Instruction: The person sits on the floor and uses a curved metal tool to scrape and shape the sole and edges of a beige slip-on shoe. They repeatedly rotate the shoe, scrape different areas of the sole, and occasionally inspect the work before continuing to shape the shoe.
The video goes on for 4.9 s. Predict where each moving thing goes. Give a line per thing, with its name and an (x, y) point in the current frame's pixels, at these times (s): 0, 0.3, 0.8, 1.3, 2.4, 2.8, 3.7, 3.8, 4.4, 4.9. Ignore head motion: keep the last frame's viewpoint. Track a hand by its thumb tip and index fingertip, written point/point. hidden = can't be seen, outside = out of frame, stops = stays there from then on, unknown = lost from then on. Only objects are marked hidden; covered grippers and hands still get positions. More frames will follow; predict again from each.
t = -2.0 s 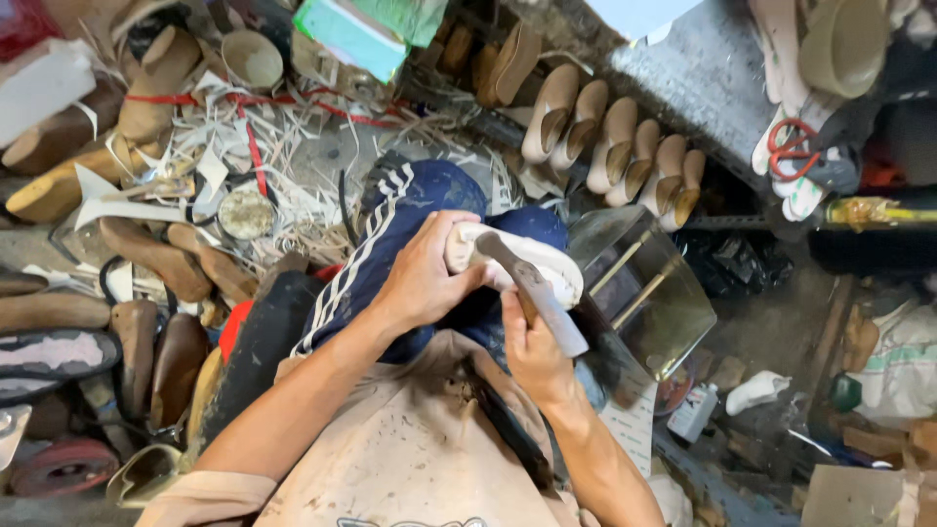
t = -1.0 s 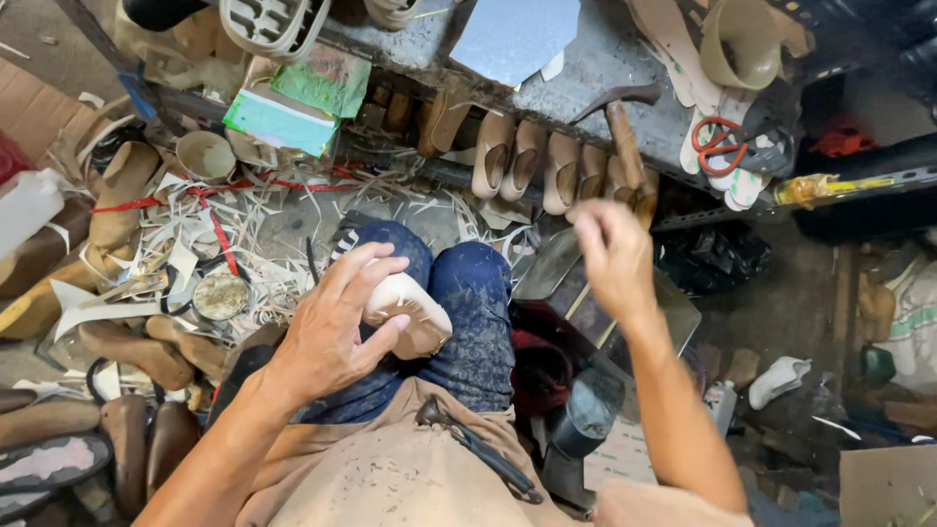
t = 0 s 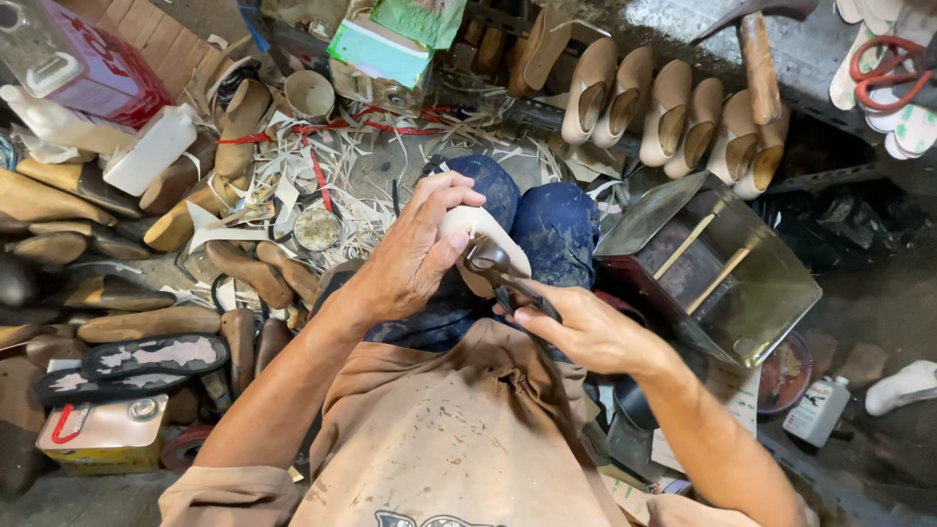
beige slip-on shoe on a wooden last: (483, 249) (484, 247) (488, 248) (478, 248) (503, 277) (488, 278) (489, 276) (493, 279) (479, 269) (483, 268)
dark-handled metal pincers: (515, 287) (535, 271) (586, 270) (534, 280) (558, 327) (538, 323) (534, 316) (545, 319) (529, 338) (526, 321)
left hand: (463, 236)/(482, 196) (473, 241)/(492, 205) (473, 248)/(489, 199) (466, 263)/(492, 212) (496, 304)/(524, 256) (483, 293)/(500, 254) (481, 284)/(497, 254) (488, 294)/(502, 262) (480, 291)/(491, 259) (477, 288)/(489, 256)
right hand: (518, 312)/(497, 296) (552, 291)/(536, 299) (585, 300)/(562, 297) (549, 295)/(543, 303) (590, 352)/(577, 322) (585, 324)/(586, 322) (546, 343)/(537, 308) (563, 341)/(544, 315) (550, 368)/(550, 332) (533, 337)/(542, 340)

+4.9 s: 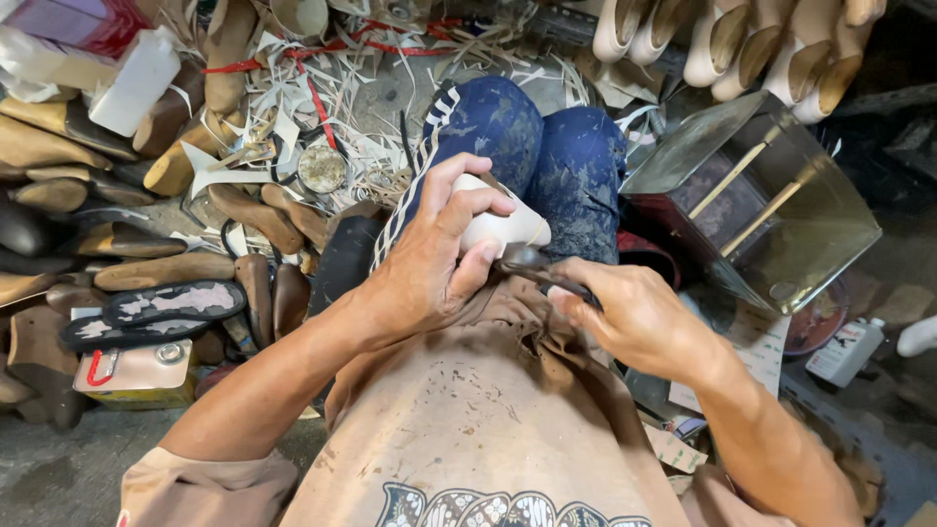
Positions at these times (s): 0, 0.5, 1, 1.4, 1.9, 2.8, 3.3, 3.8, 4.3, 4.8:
beige slip-on shoe on a wooden last: (501, 220) (502, 221) (507, 219) (506, 227) (498, 230) (532, 188) (527, 192) (515, 198) (552, 201) (556, 190)
cobbler's hammer with wooden handle: (864, 7) (864, 7) (864, 7) (864, 7) (864, 7) outside (625, 163) (637, 197) (588, 220) (595, 229)
dark-handled metal pincers: (550, 281) (554, 281) (543, 285) (530, 309) (561, 300) (568, 353) stops
left hand: (493, 244)/(507, 205) (497, 247)/(510, 206) (500, 247)/(513, 207) (499, 268)/(509, 225) (504, 241)/(515, 207) (564, 210)/(560, 143) (561, 220)/(554, 130) (538, 221)/(544, 117) (525, 174)/(514, 150) (549, 192)/(505, 149)
right hand: (557, 295)/(566, 296) (560, 292)/(562, 271) (537, 297)/(552, 310) (526, 324)/(542, 322) (566, 313)/(574, 296) (783, 29)/(761, 22) (594, 206)/(622, 190) (621, 221)/(600, 257) (607, 215)/(596, 212) (666, 208)/(614, 250)

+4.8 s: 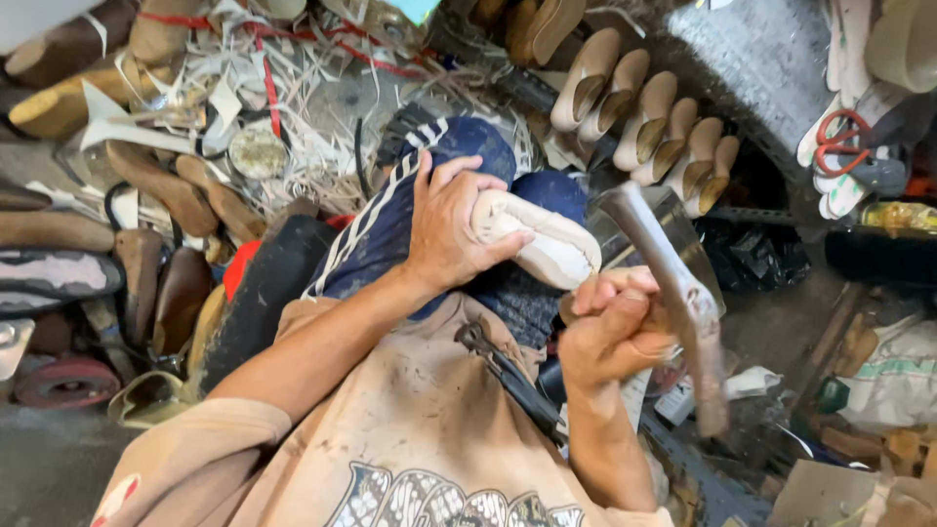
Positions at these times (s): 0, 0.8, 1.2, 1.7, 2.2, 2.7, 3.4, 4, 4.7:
beige slip-on shoe on a wooden last: (536, 239) (528, 245) (512, 237) (508, 252) (474, 261) (481, 260) (516, 240) (513, 252) (516, 287)
cobbler's hammer with wooden handle: (668, 305) (600, 270) (537, 252) (626, 280) (620, 283) (625, 267) (548, 255) (571, 268) (681, 378)
left hand: (529, 239)/(499, 193) (535, 248)/(510, 172) (467, 171)/(508, 130) (468, 151)/(509, 128) (541, 126)/(584, 160) (541, 122)/(583, 155) (460, 187)/(502, 134) (470, 187)/(505, 140) (490, 290)/(493, 255)
right hand: (644, 279)/(590, 303) (598, 249)/(569, 288) (534, 243)/(528, 274) (683, 282)/(649, 228) (587, 274)/(569, 297) (592, 251)/(574, 286) (523, 260)/(535, 248) (553, 268)/(541, 283) (611, 333)/(597, 345)

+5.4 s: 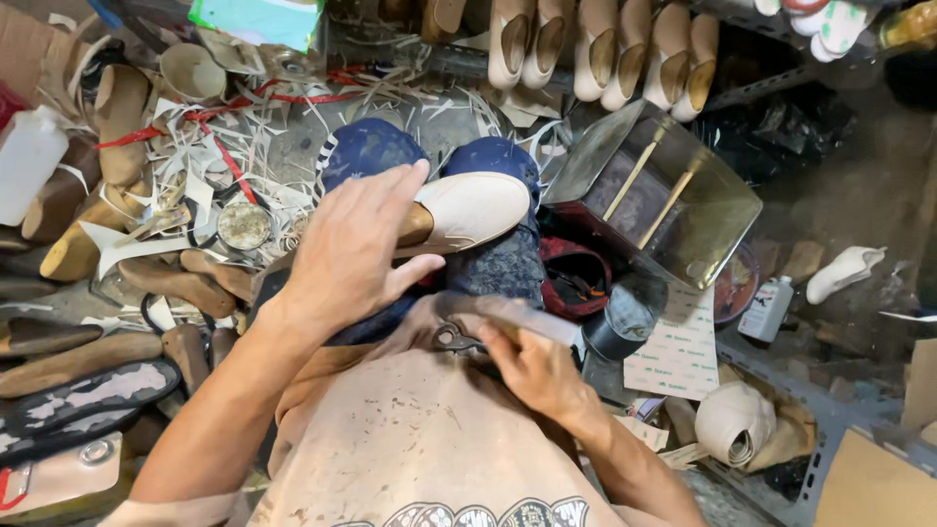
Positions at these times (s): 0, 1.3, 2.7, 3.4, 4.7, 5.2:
beige slip-on shoe on a wooden last: (436, 217) (448, 228) (456, 217) (458, 215) (457, 220) (451, 221)
cobbler's hammer with wooden handle: (508, 322) (561, 236) (588, 265) (546, 267) (562, 265) (574, 285)
left hand: (435, 264)/(428, 167) (461, 234)/(444, 206) (449, 178)/(427, 202) (450, 174)/(429, 198) (462, 205)/(439, 215) (461, 206)/(440, 214)
right hand: (479, 323)/(481, 320) (524, 241)/(538, 263) (551, 265)/(547, 265) (513, 260)/(515, 260) (540, 265)/(545, 250) (544, 282)/(533, 296)

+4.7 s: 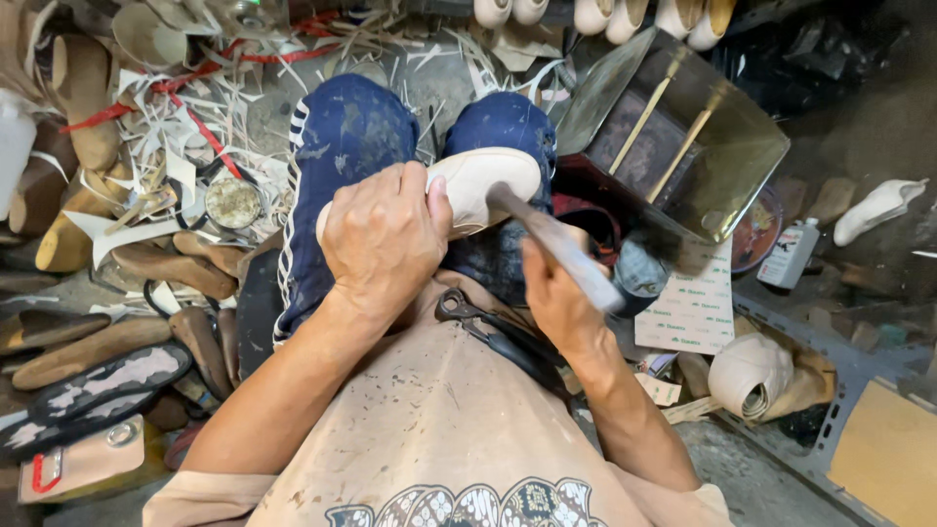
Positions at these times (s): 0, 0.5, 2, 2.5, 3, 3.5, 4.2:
beige slip-on shoe on a wooden last: (436, 198) (430, 199) (423, 200) (425, 200) (407, 180) (263, 100) (252, 130)
cobbler's hammer with wooden handle: (553, 246) (571, 265) (589, 224) (617, 160) outside outside outside
dark-handled metal pincers: (498, 334) (498, 334) (498, 334) (498, 334) (498, 334) (498, 334) (503, 307)
left hand: (440, 182)/(417, 193) (440, 183)/(418, 192) (437, 177)/(412, 191) (444, 185)/(416, 195) (396, 203)/(401, 167) (130, 83)/(243, 9) (117, 129)/(229, 46)
right hand: (533, 242)/(539, 223) (539, 258)/(529, 273) (551, 211)/(564, 215) (580, 179)/(589, 192) outside (523, 197)/(517, 163) (513, 304)/(518, 298)

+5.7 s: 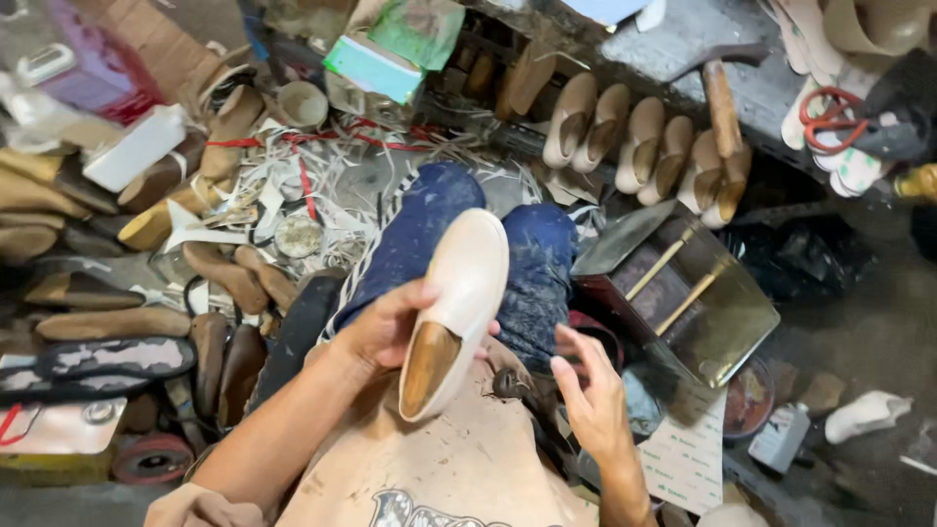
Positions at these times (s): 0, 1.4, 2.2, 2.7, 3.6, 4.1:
beige slip-on shoe on a wooden last: (455, 310) (504, 287) (505, 295) (490, 287) (495, 289) (518, 254)
cobbler's hammer with wooden handle: (719, 97) (719, 97) (719, 97) (722, 92) (574, 281) (665, 325)
left hand: (435, 293)/(491, 288) (547, 291)/(528, 268) (536, 295)/(522, 273) (494, 348)/(453, 273) (492, 347)/(462, 269) (506, 262)/(503, 225)
right hand: (559, 359)/(557, 328) (561, 326)/(567, 307) (550, 316)/(567, 305) (713, 103)/(743, 87) (557, 283)/(557, 290) (637, 324)/(625, 320)

